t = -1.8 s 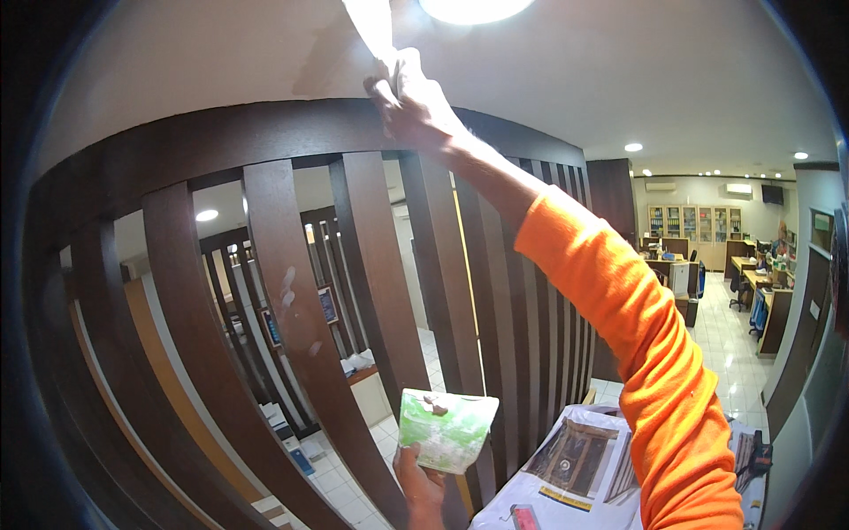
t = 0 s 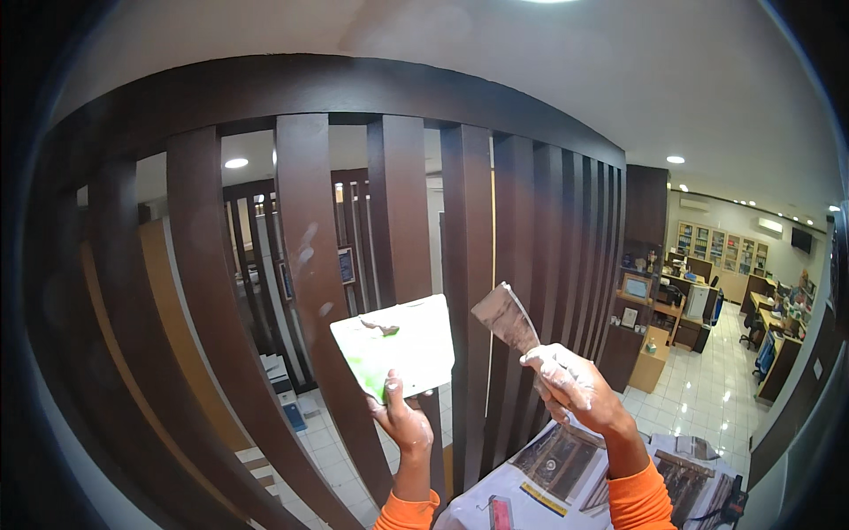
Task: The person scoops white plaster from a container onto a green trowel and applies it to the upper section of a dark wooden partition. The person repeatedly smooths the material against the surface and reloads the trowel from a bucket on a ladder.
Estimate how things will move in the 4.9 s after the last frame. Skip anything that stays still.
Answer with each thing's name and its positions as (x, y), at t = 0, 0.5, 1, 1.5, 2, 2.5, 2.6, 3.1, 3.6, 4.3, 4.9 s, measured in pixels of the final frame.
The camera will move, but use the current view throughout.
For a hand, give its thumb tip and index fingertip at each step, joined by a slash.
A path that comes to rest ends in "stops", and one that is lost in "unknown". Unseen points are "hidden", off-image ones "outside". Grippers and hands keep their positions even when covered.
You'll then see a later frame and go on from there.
green plastic trowel: (395, 347) (432, 337) (601, 381) (670, 402) (683, 404) (691, 434) (696, 417) (704, 373) (701, 268) outside outside
metal putty knife: (512, 326) (575, 329) (711, 368) hidden hidden hidden hidden hidden hidden hidden hidden
left hand: (391, 377)/(378, 365) (414, 363)/(414, 346) (580, 389)/(585, 368) (648, 402)/(658, 392) (661, 403)/(672, 397) (662, 437)/(672, 424) (677, 434)/(688, 423) (624, 130)/(523, 69) outside (629, 16)/outside (612, 26)/(573, 12)
right hand: (547, 366)/(534, 364) (598, 374)/(573, 366) (706, 435)/(707, 412) unknown

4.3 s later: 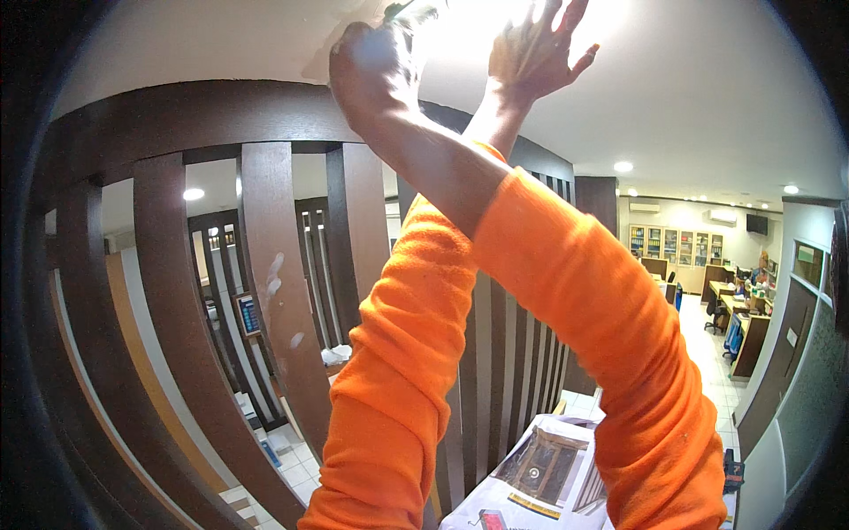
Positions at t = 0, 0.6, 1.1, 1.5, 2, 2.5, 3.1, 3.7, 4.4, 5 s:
green plastic trowel: (414, 19) (404, 7) (385, 13) (370, 19) hidden hidden (328, 60) (498, 67) (413, 12) (434, 10)
left hand: (614, 49)/(591, 21) (599, 59)/(563, 45) (593, 91)/(577, 41) (597, 88)/(602, 36) (569, 103)/(573, 50) (573, 98)/(575, 45) (557, 137)/(561, 85) (316, 208)/(298, 178) (300, 219)/(255, 216) (301, 217)/(266, 213)
right hand: (392, 55)/(408, 52) (357, 44)/(380, 27) (315, 29)/(345, 2) (294, 53)/(323, 16) (363, 48)/(382, 14) outside (345, 72)/(366, 45) (485, 98)/(493, 68) (407, 28)/outside (418, 19)/outside

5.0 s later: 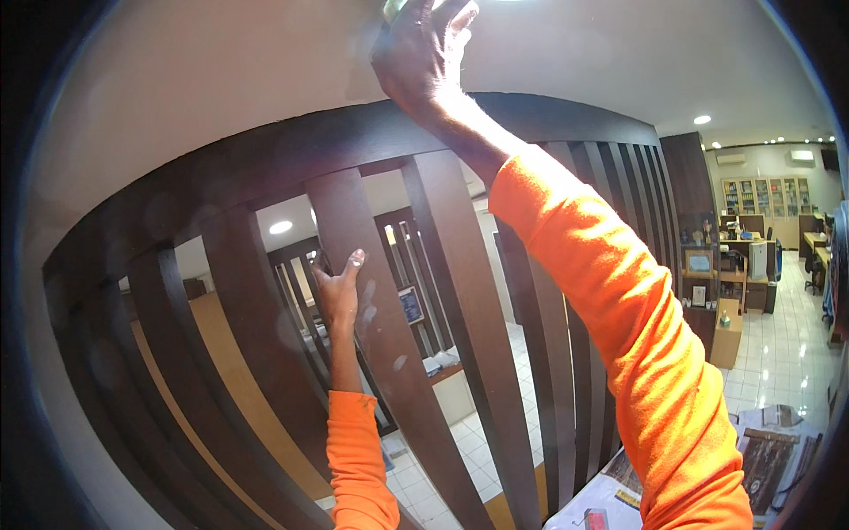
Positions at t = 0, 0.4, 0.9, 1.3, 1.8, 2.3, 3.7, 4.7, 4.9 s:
green plastic trowel: (405, 7) (380, 34) (374, 103) (355, 41) (397, 24) (439, 22) (401, 73) outside outside
right hand: (392, 22)/outside (365, 64)/(370, 5) (375, 129)/(354, 86) (366, 57)/(327, 24) (421, 31)/(371, 18) (459, 52)/(411, 45) (397, 117)/(379, 68) outside (325, 27)/outside

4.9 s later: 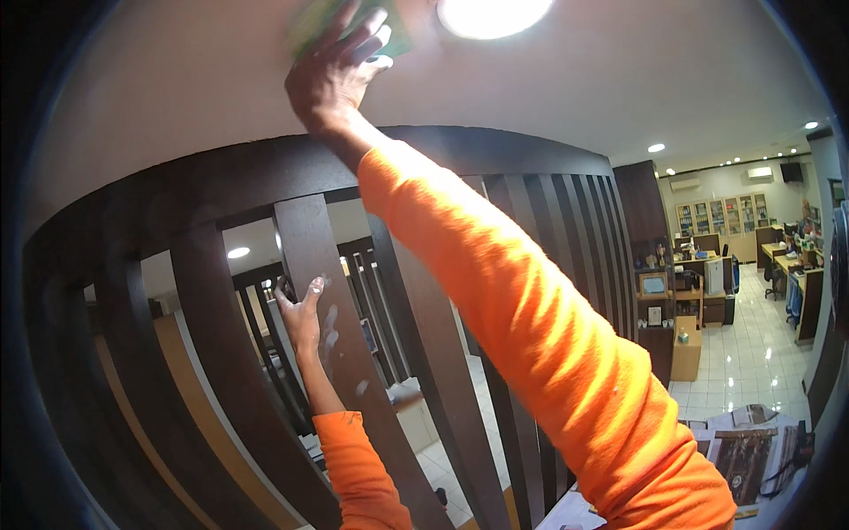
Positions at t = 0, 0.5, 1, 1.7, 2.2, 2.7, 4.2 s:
green plastic trowel: (342, 29) (388, 46) (387, 12) (366, 61) (359, 113) (405, 127) (405, 80)
right hand: (319, 56)/(362, 4) (351, 90)/(407, 24) (359, 45)/(403, 4) (376, 65)/outside (357, 143)/(335, 101) (420, 173)/(404, 115) (398, 121)/(402, 64)

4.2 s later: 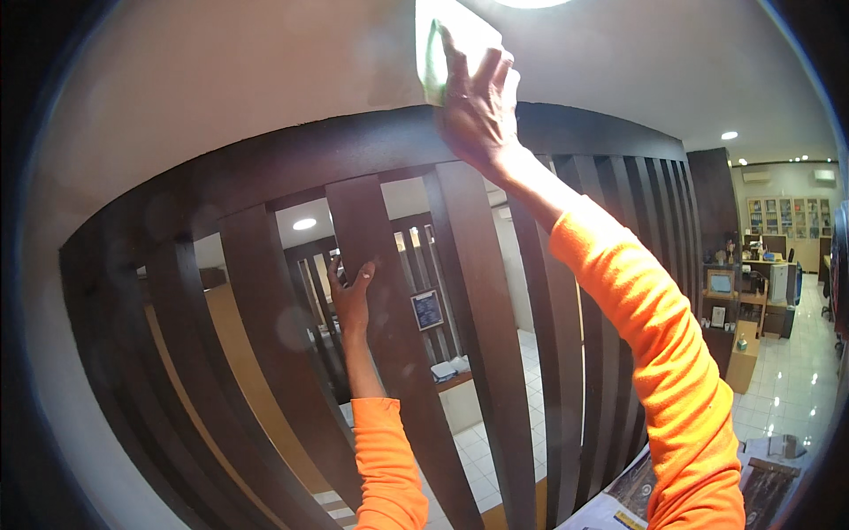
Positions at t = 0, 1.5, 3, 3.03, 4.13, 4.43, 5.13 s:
green plastic trowel: (451, 45) (412, 12) (459, 68) (453, 78) (391, 65) (401, 11) outside
right hand: (449, 91)/(444, 27) (405, 39)/outside (472, 104)/(452, 55) (469, 109)/(445, 61) (379, 96)/(374, 47) (401, 46)/outside (402, 18)/outside

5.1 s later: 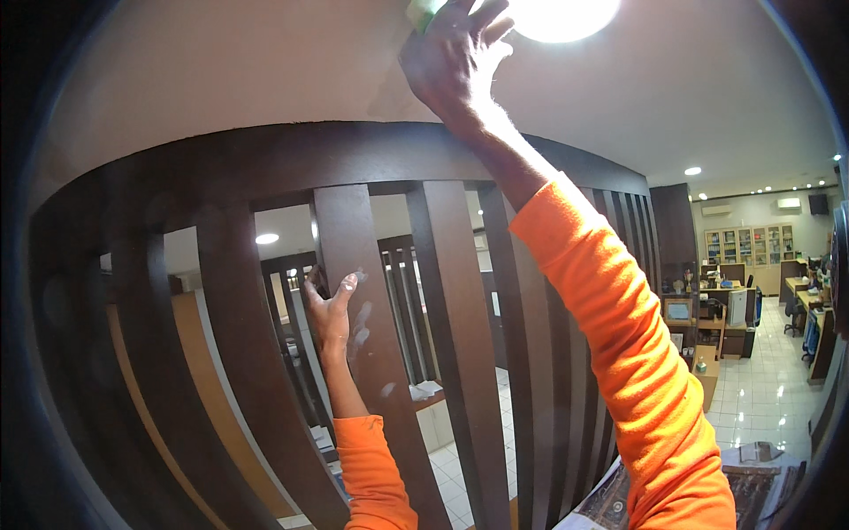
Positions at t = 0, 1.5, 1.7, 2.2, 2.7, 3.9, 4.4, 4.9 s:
green plastic trowel: (435, 11) (578, 399) (587, 423) (598, 440) (629, 438) (590, 312) (389, 173) (364, 119)
left hand: (352, 279)/(322, 270) (330, 278)/(296, 277) (329, 276)/(290, 274) (329, 275)/(324, 278) (380, 306)/(360, 268) (348, 278)/(314, 270) (355, 275)/(317, 266) (357, 275)/(325, 266)
right hand: (431, 36)/outside (602, 410)/(591, 409) (608, 430)/(598, 426) (624, 446)/(610, 439) (652, 450)/(645, 443) (633, 318)/(602, 306) (428, 161)/(400, 158) (379, 106)/(373, 101)

